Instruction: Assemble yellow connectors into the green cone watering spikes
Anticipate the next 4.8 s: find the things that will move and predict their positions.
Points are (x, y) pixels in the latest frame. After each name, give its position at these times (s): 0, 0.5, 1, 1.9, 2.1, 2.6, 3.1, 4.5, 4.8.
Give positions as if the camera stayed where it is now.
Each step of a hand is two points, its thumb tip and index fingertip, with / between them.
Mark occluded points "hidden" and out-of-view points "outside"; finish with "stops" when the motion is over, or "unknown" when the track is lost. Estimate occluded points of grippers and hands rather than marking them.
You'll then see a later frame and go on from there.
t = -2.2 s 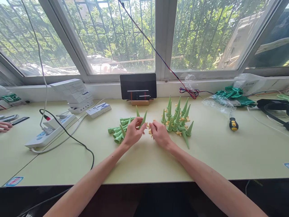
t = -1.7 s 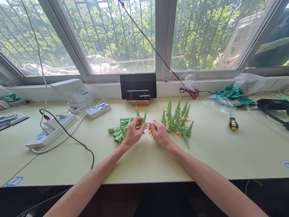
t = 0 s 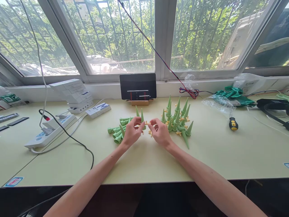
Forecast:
left hand: (146, 122)/(144, 122) (148, 125)/(145, 122) (150, 126)/(150, 125) (148, 124)/(146, 124) stops
right hand: (148, 124)/(150, 125) (150, 122)/(154, 131) (151, 121)/(155, 133) (148, 125)/(149, 126) (148, 125)/(150, 129) (149, 123)/(152, 133) (149, 123)/(149, 128) stops

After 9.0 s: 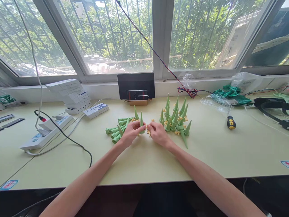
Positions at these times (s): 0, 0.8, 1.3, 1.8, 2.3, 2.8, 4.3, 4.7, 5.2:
right hand: (148, 125)/(151, 132) (148, 126)/(151, 131) (148, 126)/(151, 131) (148, 125)/(151, 131) (147, 125)/(151, 131) (145, 127)/(148, 131) (143, 132)/(149, 135) (146, 127)/(149, 133) (146, 125)/(148, 132)

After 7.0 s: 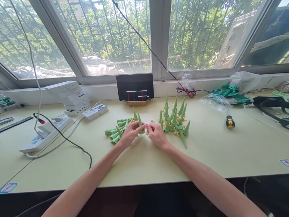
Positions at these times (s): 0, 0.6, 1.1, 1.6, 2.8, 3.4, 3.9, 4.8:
green cone watering spike: (140, 122) (139, 123) (140, 122) (139, 122) (137, 122) (137, 125) (135, 128) (136, 124)
left hand: (146, 126)/(147, 125) (144, 125)/(146, 125) (144, 125)/(146, 126) (144, 123)/(146, 126) (146, 126)/(148, 126) (146, 127)/(146, 127) (147, 129)/(148, 127) (152, 138)/(146, 146)
right hand: (146, 124)/(151, 133) (145, 126)/(149, 134) (145, 125)/(149, 134) (146, 125)/(151, 133) (147, 124)/(151, 134) (147, 123)/(148, 124) (146, 124)/(147, 129) (145, 115)/(145, 118)

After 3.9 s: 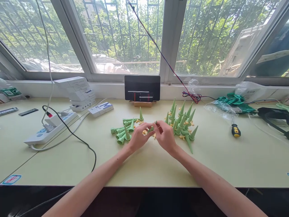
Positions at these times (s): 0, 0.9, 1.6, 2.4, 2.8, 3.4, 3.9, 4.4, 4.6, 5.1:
green cone watering spike: (151, 128) (149, 124) (148, 123) (152, 120) stops
green cone watering spike: (128, 135) (128, 135) (128, 135) (128, 135) (128, 135) (128, 135) (128, 135) (129, 136) (129, 132) (139, 119)
left hand: (155, 131)/(155, 129) (159, 140)/(152, 147) (158, 141)/(152, 148) (157, 141)/(151, 147) (159, 144)/(151, 148) (157, 144)/(149, 148) (153, 143)/(153, 144) (152, 144)/(152, 142) (152, 143)/(153, 141) (154, 141)/(150, 143)
right hand: (155, 125)/(155, 130) (152, 116)/(153, 120) (152, 119)/(150, 119) (154, 129)/(154, 128) (155, 129)/(152, 127) (152, 125)/(148, 126) (136, 125)/(136, 125) (127, 130)/(129, 134) (128, 127)/(132, 132) (138, 118)/(140, 122)

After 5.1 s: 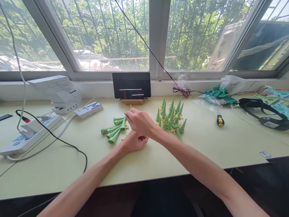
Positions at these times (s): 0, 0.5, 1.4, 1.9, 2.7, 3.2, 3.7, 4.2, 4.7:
green cone watering spike: (128, 118) (140, 122) (142, 123) (135, 114) stops
yellow connector: hidden hidden hidden hidden hidden (144, 131) (143, 132) (138, 132) (141, 124)
left hand: (146, 138)/(142, 140) (143, 135)/(140, 139) (144, 128)/(144, 124) (138, 120)/(140, 117) (135, 117)/(136, 119) stops
right hand: (127, 117)/(130, 121) (141, 121)/(141, 124) (144, 119)/(145, 123) (145, 124)/(143, 124) (148, 132)/(147, 133) (144, 134)/(145, 133) (143, 134)/(143, 131) (140, 132)/(142, 132) (142, 123)/(143, 126)

